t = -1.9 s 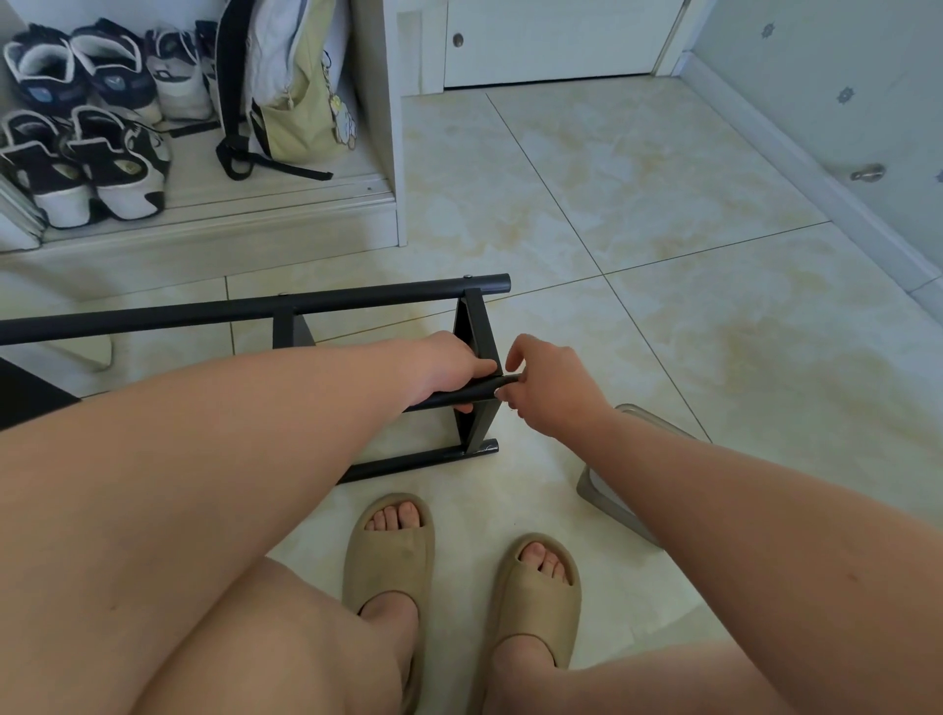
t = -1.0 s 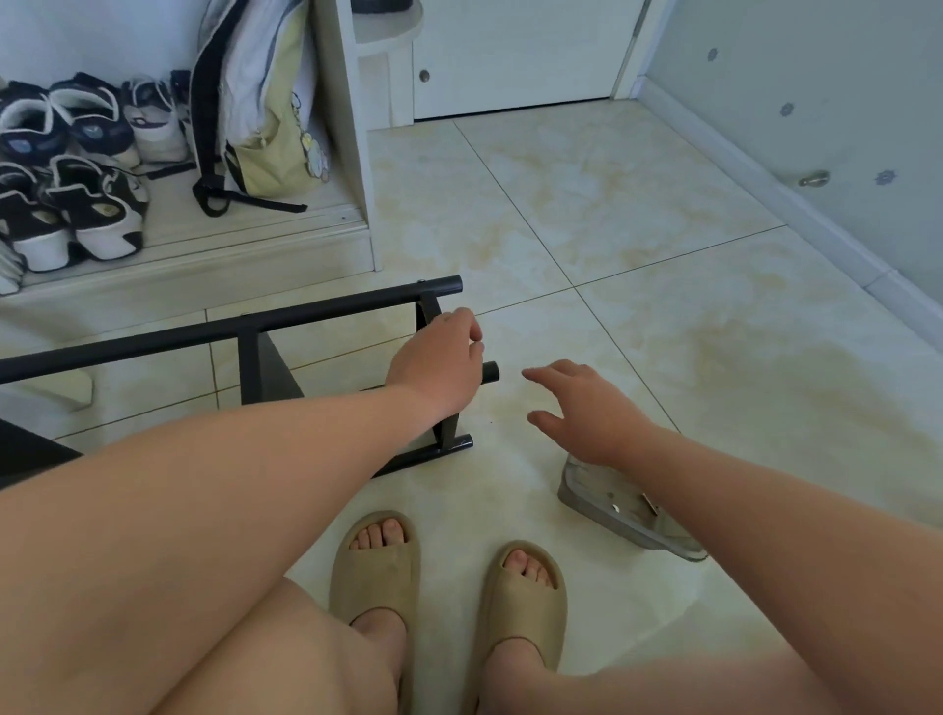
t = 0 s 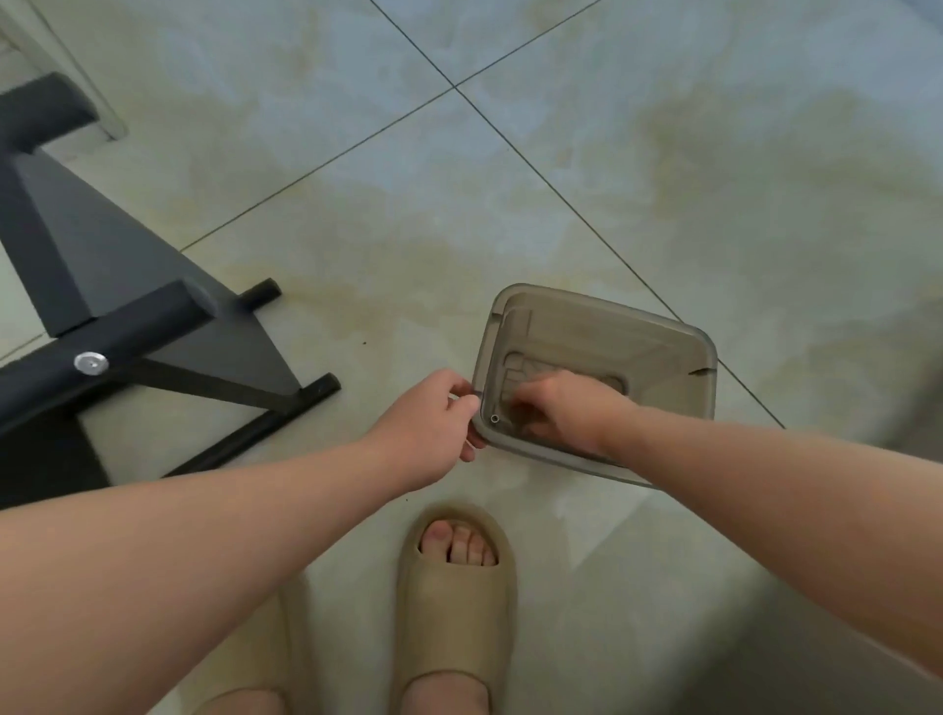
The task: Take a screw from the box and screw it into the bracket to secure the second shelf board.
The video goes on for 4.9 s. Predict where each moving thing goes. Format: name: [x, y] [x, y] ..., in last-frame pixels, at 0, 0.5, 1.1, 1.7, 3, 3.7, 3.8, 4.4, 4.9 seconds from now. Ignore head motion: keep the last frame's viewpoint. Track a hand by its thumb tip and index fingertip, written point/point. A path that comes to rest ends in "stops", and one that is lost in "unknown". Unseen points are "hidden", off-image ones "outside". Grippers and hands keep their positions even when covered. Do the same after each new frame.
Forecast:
black metal shelf rack: [66, 391] [66, 391] [66, 391] [66, 391] [51, 468] [126, 551] [128, 552] [131, 548] [104, 545]
small silver screw fastener: [495, 419] [515, 409] [540, 397] hidden hidden hidden hidden hidden hidden
left hand: [467, 395]/[479, 402] [471, 394]/[482, 395] [459, 375]/[460, 377] outside outside/[28, 655] outside outside outside outside
right hand: [529, 427]/[518, 412] [498, 419]/[491, 412] [531, 408]/[530, 399] unknown

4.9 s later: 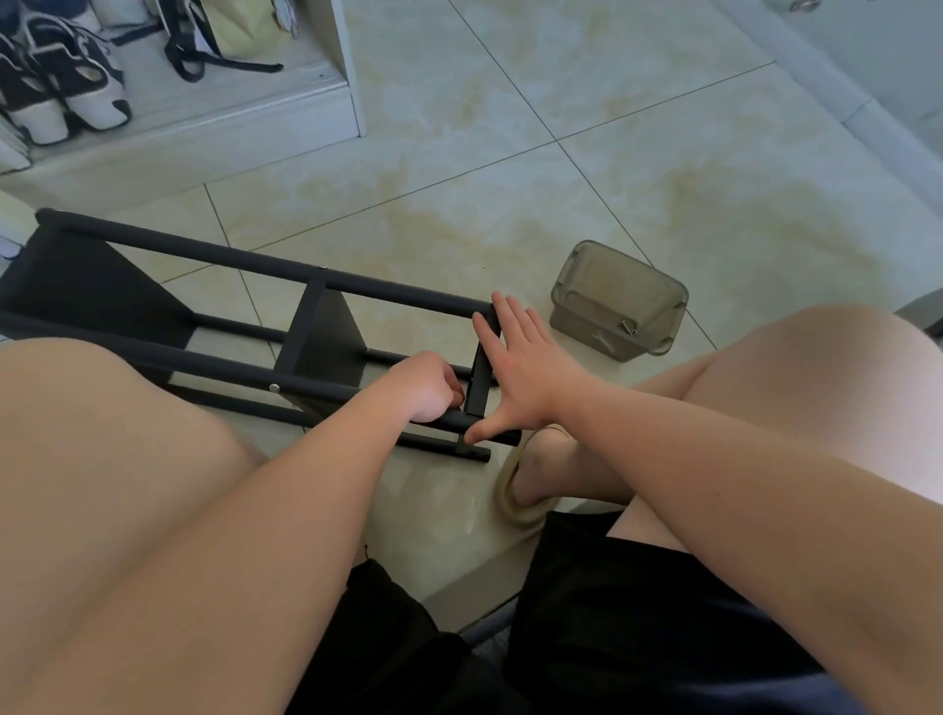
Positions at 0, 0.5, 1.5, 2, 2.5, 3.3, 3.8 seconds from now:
black metal shelf rack: [314, 351] [311, 340] [309, 328] stops
left hand: [457, 395]/[462, 408] [471, 375]/[474, 383] [466, 370]/[478, 378] [472, 370]/[479, 376] [467, 373]/[478, 380] [472, 373]/[475, 379] [469, 374]/[483, 382]
right hand: [458, 436]/[480, 307] [461, 418]/[479, 292] [467, 390]/[479, 270] stops

